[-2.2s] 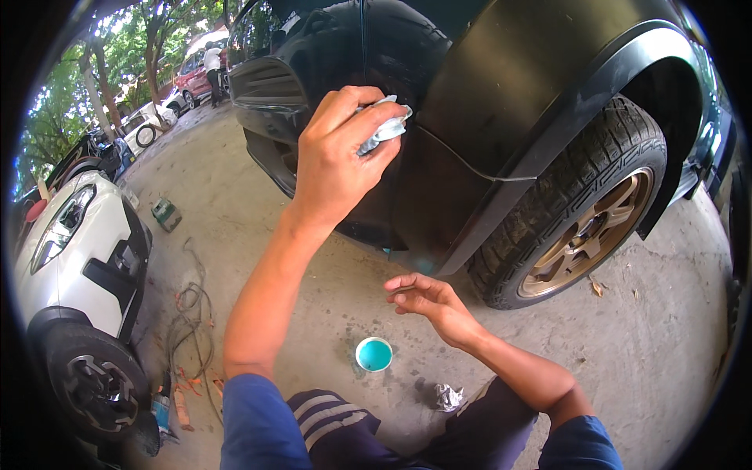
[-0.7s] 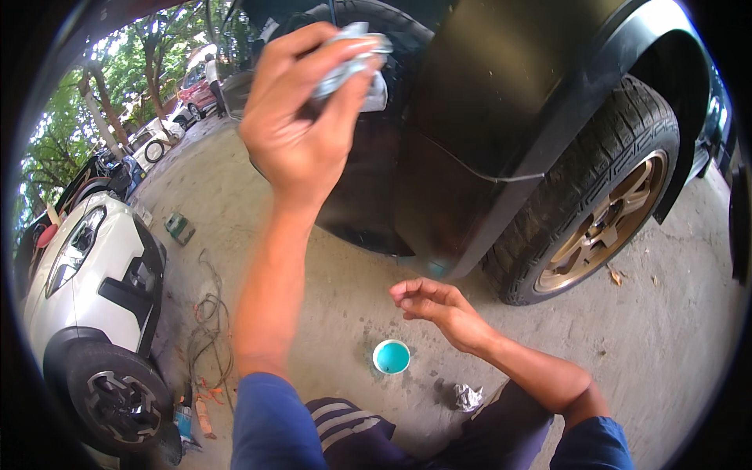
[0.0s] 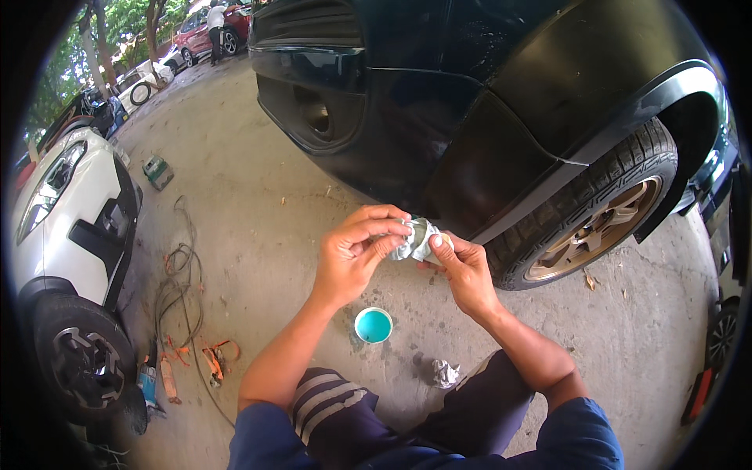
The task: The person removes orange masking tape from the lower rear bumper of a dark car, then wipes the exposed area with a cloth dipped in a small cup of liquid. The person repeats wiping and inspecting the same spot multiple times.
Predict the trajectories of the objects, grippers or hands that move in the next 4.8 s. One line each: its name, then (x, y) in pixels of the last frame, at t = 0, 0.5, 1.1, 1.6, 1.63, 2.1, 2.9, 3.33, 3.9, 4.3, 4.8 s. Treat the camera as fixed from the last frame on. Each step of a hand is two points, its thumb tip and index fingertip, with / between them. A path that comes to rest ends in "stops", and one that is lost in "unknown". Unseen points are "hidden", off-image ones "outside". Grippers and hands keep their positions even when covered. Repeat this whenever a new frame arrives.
pale grey-white wiping cloth: (414, 239) (413, 242) (398, 231) (405, 271) (405, 268) (379, 178) (403, 119) (427, 93) (445, 98) stops
left hand: (400, 243)/(407, 232) (402, 245)/(406, 227) (377, 220)/(377, 210) (416, 275)/(417, 233) (417, 275)/(417, 232) (390, 182)/(399, 154) (423, 123)/(424, 99) (450, 94)/(447, 73) (459, 95)/(459, 79) stops
right hand: (433, 242)/(416, 234) (424, 246)/(412, 225) (420, 258)/(420, 236) (418, 258)/(412, 249) (420, 260)/(413, 253) (489, 293)/(468, 287) (519, 297)/(503, 282) (532, 300)/(517, 283) (537, 300)/(525, 281) (539, 300)/(527, 279) (538, 294)/(521, 277)

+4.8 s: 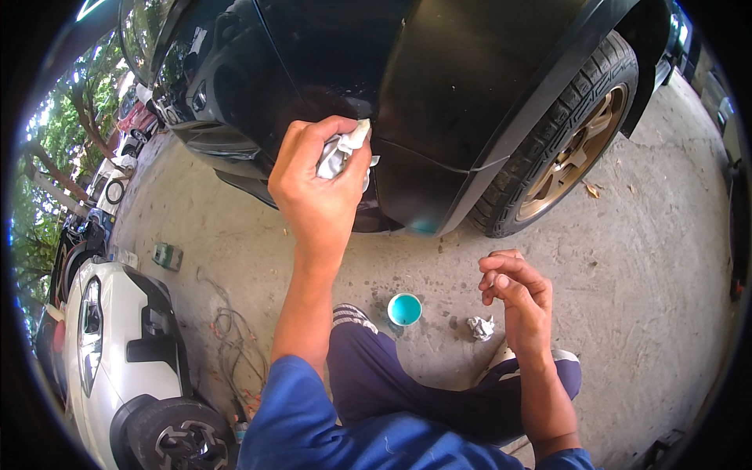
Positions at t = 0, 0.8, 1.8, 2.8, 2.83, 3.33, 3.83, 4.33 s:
pale grey-white wiping cloth: (345, 152) (342, 146) (343, 121) (438, 295) (438, 295) (443, 279) (444, 273) (435, 271)
left hand: (360, 137)/(351, 128) (359, 134)/(354, 122) (354, 108)/(349, 88) (437, 290)/(436, 277) (436, 288)/(435, 275) (401, 264)/(406, 252) (429, 277)/(431, 262) (408, 259)/(396, 250)
right hand: (499, 281)/(482, 267) (487, 277)/(470, 261) (486, 275)/(471, 259) (436, 302)/(436, 262) (434, 300)/(437, 261) (446, 284)/(457, 261) (447, 280)/(446, 244) (436, 291)/(445, 248)

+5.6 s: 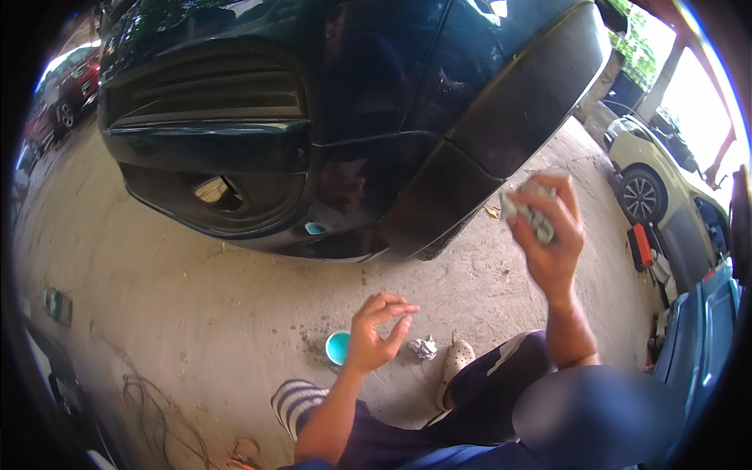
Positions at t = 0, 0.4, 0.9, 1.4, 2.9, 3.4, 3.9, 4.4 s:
pale grey-white wiping cloth: (529, 211) (503, 145) (521, 136) (511, 126) (495, 138) (471, 296) (426, 314) (417, 319)
left hand: (407, 322)/(414, 311) (422, 341)/(426, 333) (420, 342)/(422, 334) (419, 342)/(421, 334) (417, 341)/(417, 331) (418, 331)/(424, 321) (392, 324)/(388, 305) (409, 323)/(405, 313)
right hand: (505, 216)/(511, 194) (490, 162)/(474, 137) (508, 150)/(489, 121) (508, 136)/(483, 110) (486, 152)/(468, 126) (478, 297)/(458, 271) (428, 332)/(422, 299) (420, 327)/(416, 309)

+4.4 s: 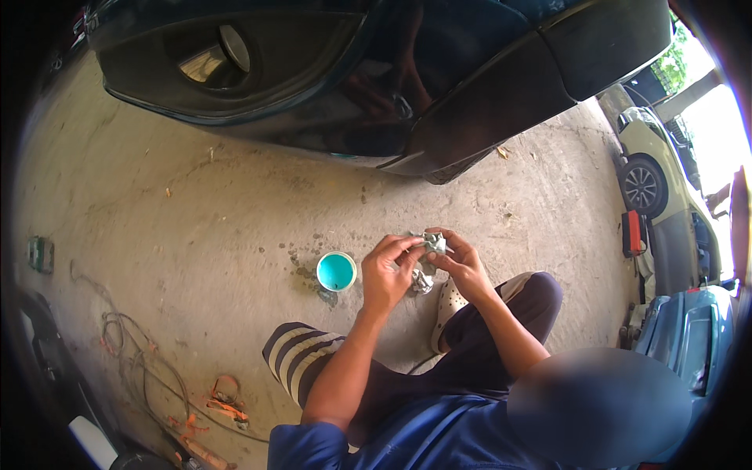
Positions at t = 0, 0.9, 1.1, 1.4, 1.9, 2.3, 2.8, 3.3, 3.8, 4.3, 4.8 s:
pale grey-white wiping cloth: (430, 246) (407, 239) (407, 234) (417, 234) (418, 248) (349, 265) (346, 260) (398, 231) (621, 99) (600, 59) (594, 53)
left hand: (422, 250)/(418, 236) (372, 230)/(374, 223) (367, 227)/(361, 214) (412, 243)/(402, 225) (399, 233)/(397, 220) (271, 229)/(265, 216) (309, 241)/(307, 230) (350, 233)/(346, 214) (353, 234)/(342, 209) stops
right hand: (431, 256)/(427, 234) (426, 238)/(418, 223) (431, 228)/(423, 210) (428, 232)/(425, 205) (422, 241)/(412, 232) (350, 271)/(346, 267) (338, 257)/(337, 253) (390, 221)/(387, 213) (601, 89)/(606, 63) (595, 62)/(588, 18) (593, 59)/(581, 16)

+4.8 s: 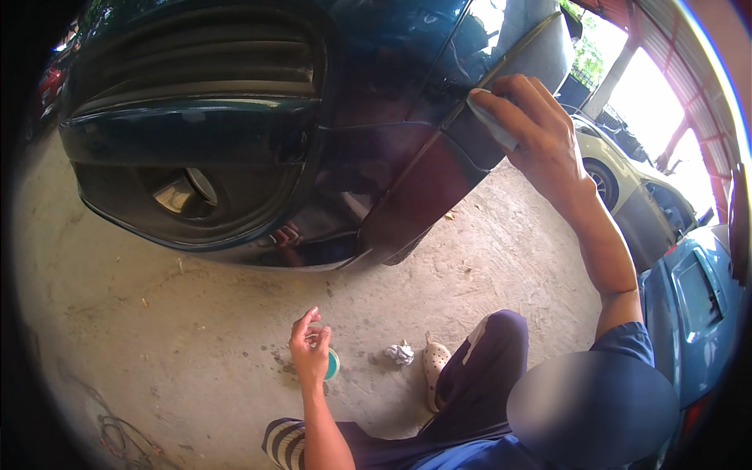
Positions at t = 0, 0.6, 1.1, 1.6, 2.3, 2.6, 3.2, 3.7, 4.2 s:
pale grey-white wiping cloth: (493, 121) (480, 135) (473, 143) (471, 148) (468, 152) (464, 154) (421, 318) (402, 316) (385, 335)
left hand: (327, 331)/(316, 310) (327, 332)/(318, 310) (326, 333)/(317, 310) (324, 334)/(315, 310) (324, 334)/(315, 310) (323, 333)/(316, 310) (335, 330)/(326, 309) (340, 325)/(335, 309) (349, 330)/(355, 321)
right hand: (495, 124)/(476, 94) (483, 136)/(467, 110) (474, 143)/(460, 119) (471, 148)/(456, 123) (473, 157)/(449, 128) (469, 163)/(446, 136) (424, 298)/(402, 302) (404, 312)/(387, 298) (382, 324)/(371, 319)

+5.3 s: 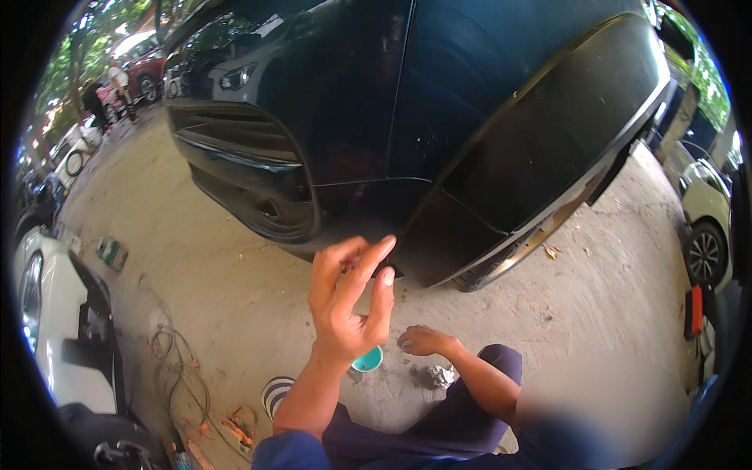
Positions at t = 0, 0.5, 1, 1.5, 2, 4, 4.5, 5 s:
pale grey-white wiping cloth: (407, 344) (408, 343) (407, 343) (408, 344) (409, 343) (392, 363) (471, 347) (475, 375)
left hand: (382, 274)/(387, 242) (417, 238)/(427, 190) (418, 231)/(432, 183) (422, 229)/(434, 182) (432, 214)/(443, 169) (383, 383)/(380, 371) (365, 382)/(367, 373) (446, 388)/(448, 378)
right hand: (407, 351)/(399, 346) (411, 349)/(402, 344) (407, 351)/(400, 345) (408, 351)/(400, 345) (408, 350)/(400, 344) (383, 352)/(380, 345) (455, 341)/(459, 344) (465, 365)/(462, 364)

